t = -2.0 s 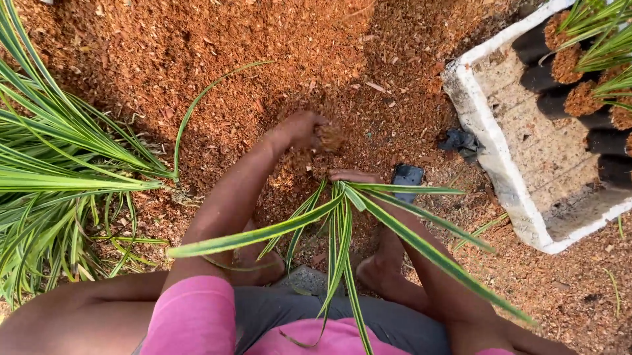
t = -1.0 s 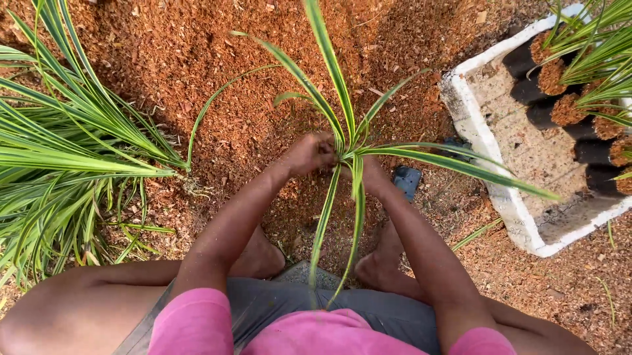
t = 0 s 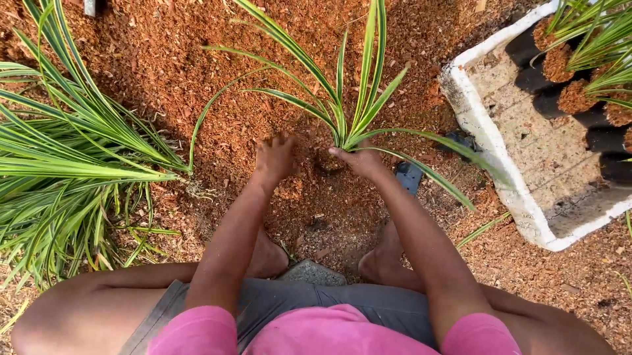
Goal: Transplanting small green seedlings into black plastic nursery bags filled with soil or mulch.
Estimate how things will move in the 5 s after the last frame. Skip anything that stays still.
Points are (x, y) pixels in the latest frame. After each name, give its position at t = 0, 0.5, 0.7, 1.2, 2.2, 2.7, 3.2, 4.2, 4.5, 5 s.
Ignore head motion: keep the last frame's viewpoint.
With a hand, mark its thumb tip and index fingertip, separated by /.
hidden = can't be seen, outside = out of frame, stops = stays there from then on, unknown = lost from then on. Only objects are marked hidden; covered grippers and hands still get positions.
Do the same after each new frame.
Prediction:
striped green seedling: (346, 128) (347, 119) (344, 120) (338, 127) (342, 142) (335, 156) (337, 143) (329, 152) (328, 146) (329, 159)
left hand: (287, 164)/(296, 143) (335, 165)/(327, 141) (333, 168)/(324, 140) (332, 166)/(329, 152) (330, 167)/(330, 155) (342, 171)/(336, 167) (342, 166)/(331, 154) (344, 169)/(316, 139) (350, 163)/(332, 150) (344, 166)/(324, 160)
right hand: (341, 156)/(352, 143) (349, 155)/(355, 156) (345, 159)/(350, 145) (340, 167)/(347, 160) (335, 184)/(336, 176) (359, 160)/(358, 149) (350, 156)/(349, 164) (357, 150)/(351, 150) (355, 151)/(353, 151) (359, 153)/(358, 150)

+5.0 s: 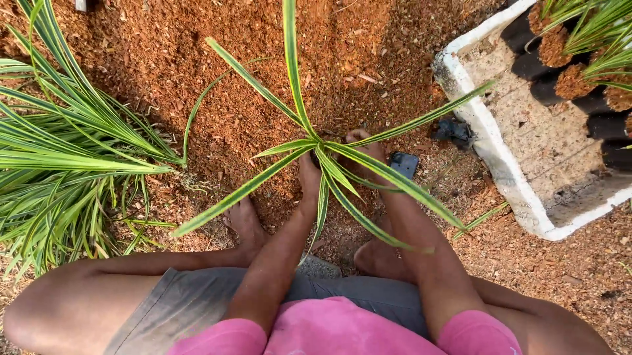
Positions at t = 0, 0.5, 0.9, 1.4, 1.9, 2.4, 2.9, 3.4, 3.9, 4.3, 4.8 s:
striped green seedling: (319, 143) (325, 131) (310, 133) (322, 109) (328, 119) (330, 114) (334, 119) (335, 142) (346, 100) (340, 108) (415, 69)
black plastic nursery bag: (324, 154) (330, 151) (330, 147) (330, 142) (328, 144) (329, 140) (325, 142) (331, 143) (338, 143) (332, 148) (362, 127)
left hand: (332, 149)/(314, 144) (325, 138)/(314, 127) (285, 126)/(274, 111) (320, 133)/(312, 121) (329, 129)/(329, 121) (322, 134)/(327, 115) (322, 136)/(321, 142) (304, 166)/(310, 148) (320, 165)/(324, 137) (317, 151)/(327, 143) (332, 94)/(341, 111)
right hand: (350, 135)/(349, 133) (345, 150)/(346, 147) (316, 150)/(332, 125) (330, 135)/(338, 132) (333, 145)/(346, 128) (333, 144)/(348, 123) (334, 146)/(341, 119) (333, 164)/(342, 133) (339, 137)/(346, 147) (332, 152)/(340, 139) (387, 129)/(389, 124)

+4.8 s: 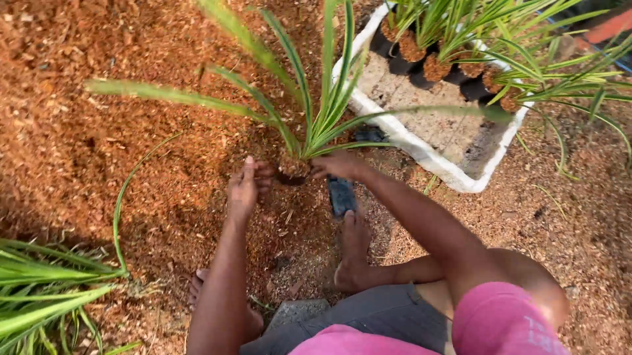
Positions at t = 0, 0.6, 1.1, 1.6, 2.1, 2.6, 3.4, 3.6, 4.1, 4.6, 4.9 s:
striped green seedling: (308, 118) (523, 80) hidden hidden hidden hidden (528, 90) stops
black plastic nursery bag: (291, 172) (450, 100) (494, 105) stops
black plastic nursery bag: hidden (343, 183) (343, 183) (343, 183) (343, 183) (343, 183) (343, 183) (342, 185) (343, 170) (329, 147) (300, 149)
left hand: (251, 157)/(267, 167) (272, 185)/(273, 188) (298, 202)/(291, 181) (285, 234)/(290, 219) (270, 177)/(261, 162) (256, 212)/(252, 189) (300, 148)/(295, 128) (340, 170)/(341, 148) (297, 105)/(288, 94) (339, 143)/(338, 143) (291, 147)/(277, 134)
right hand: (314, 164)/(315, 158) (462, 104)/(460, 106) (358, 181)/(358, 177) (345, 202)/(347, 201) (344, 205)/(346, 202) (294, 170)/(269, 174) (362, 200)/(355, 195) (349, 208)/(344, 200) (351, 165)/(350, 167) (347, 127)/(342, 126) (315, 145)/(317, 145)

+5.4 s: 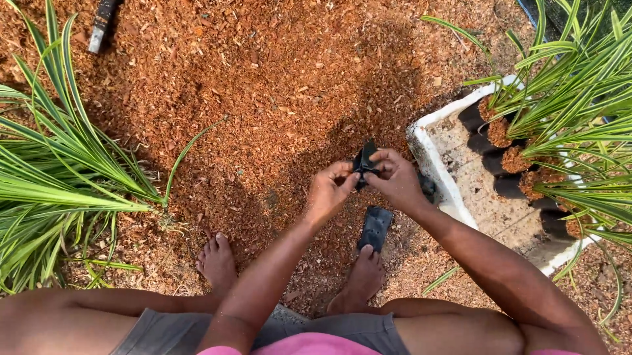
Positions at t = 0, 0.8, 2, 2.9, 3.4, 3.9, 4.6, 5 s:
black plastic nursery bag: (364, 165) (365, 171) (358, 172) (350, 169) (358, 174) (357, 159) (357, 161) (361, 167)
left hand: (355, 177)/(356, 171) (346, 175)/(348, 158) (347, 166)/(323, 166) (337, 192)/(346, 172) (334, 174)/(342, 173) (288, 162)/(284, 136) (302, 167)/(277, 142) (360, 144)/(339, 148)
right hand: (371, 174)/(373, 161) (378, 174)/(369, 164) (376, 165)/(373, 155) (368, 169)/(364, 155) (355, 172)/(360, 178) (364, 174)/(353, 160) (366, 180)/(357, 160) (359, 182)/(353, 165)

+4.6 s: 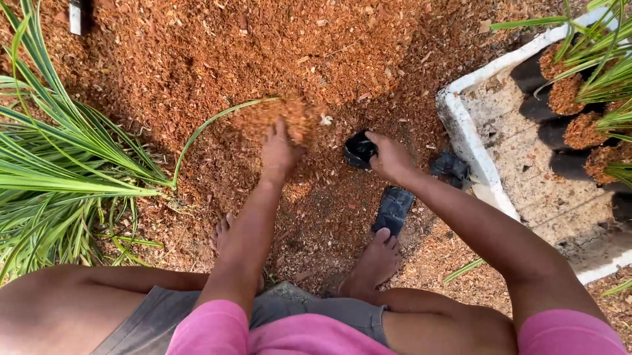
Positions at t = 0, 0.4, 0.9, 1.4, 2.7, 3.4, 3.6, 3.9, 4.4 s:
black plastic nursery bag: (360, 150) (364, 156) (363, 158) (374, 147) (366, 167) (365, 170) (366, 171) (366, 174) (378, 160)
left hand: (306, 152)/(279, 125) (364, 129)/(346, 131) (327, 162)/(330, 142) (362, 176)/(368, 168) (362, 186)/(363, 179) (375, 194)/(371, 176) (370, 191)/(371, 178) (366, 190)/(372, 183) (253, 159)/(255, 158)
right hand: (378, 167)/(369, 142) (370, 168)/(366, 148) (374, 164)/(372, 142) (381, 158)/(388, 139) (374, 160)/(383, 174) (374, 167)/(380, 181) (374, 170)/(385, 182) (379, 167)/(387, 177) (386, 143)/(396, 147)

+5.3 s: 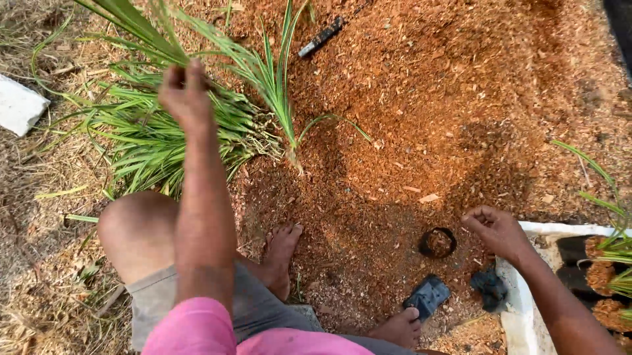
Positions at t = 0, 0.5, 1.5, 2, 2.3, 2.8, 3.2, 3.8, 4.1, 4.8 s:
black plastic nursery bag: (437, 243) (437, 243) (437, 243) (442, 242) (445, 242) (436, 244) (439, 245) (452, 245) (444, 246) (447, 233)
striped green seedling: (158, 41) (403, 96) (495, 190) (534, 228) (560, 242) (553, 246) (542, 240) (502, 232) (462, 241) (430, 269)
left hand: (198, 66)/(199, 67) (411, 182)/(413, 183) (472, 236)/(477, 232) (505, 261)/(506, 253) (426, 258)/(445, 242) (418, 246)/(419, 245) (418, 245)/(424, 245) (424, 246)/(433, 246) (421, 256)/(442, 238) (397, 171)/(408, 159)
right hand: (465, 217)/(464, 222) (455, 188)/(455, 172) (501, 232)/(499, 230) (511, 236)/(525, 256) (531, 242)/(536, 262) (521, 248)/(518, 252) (512, 243)/(509, 249) (486, 234)/(485, 245) (462, 243)/(460, 243) (440, 265)/(441, 250)

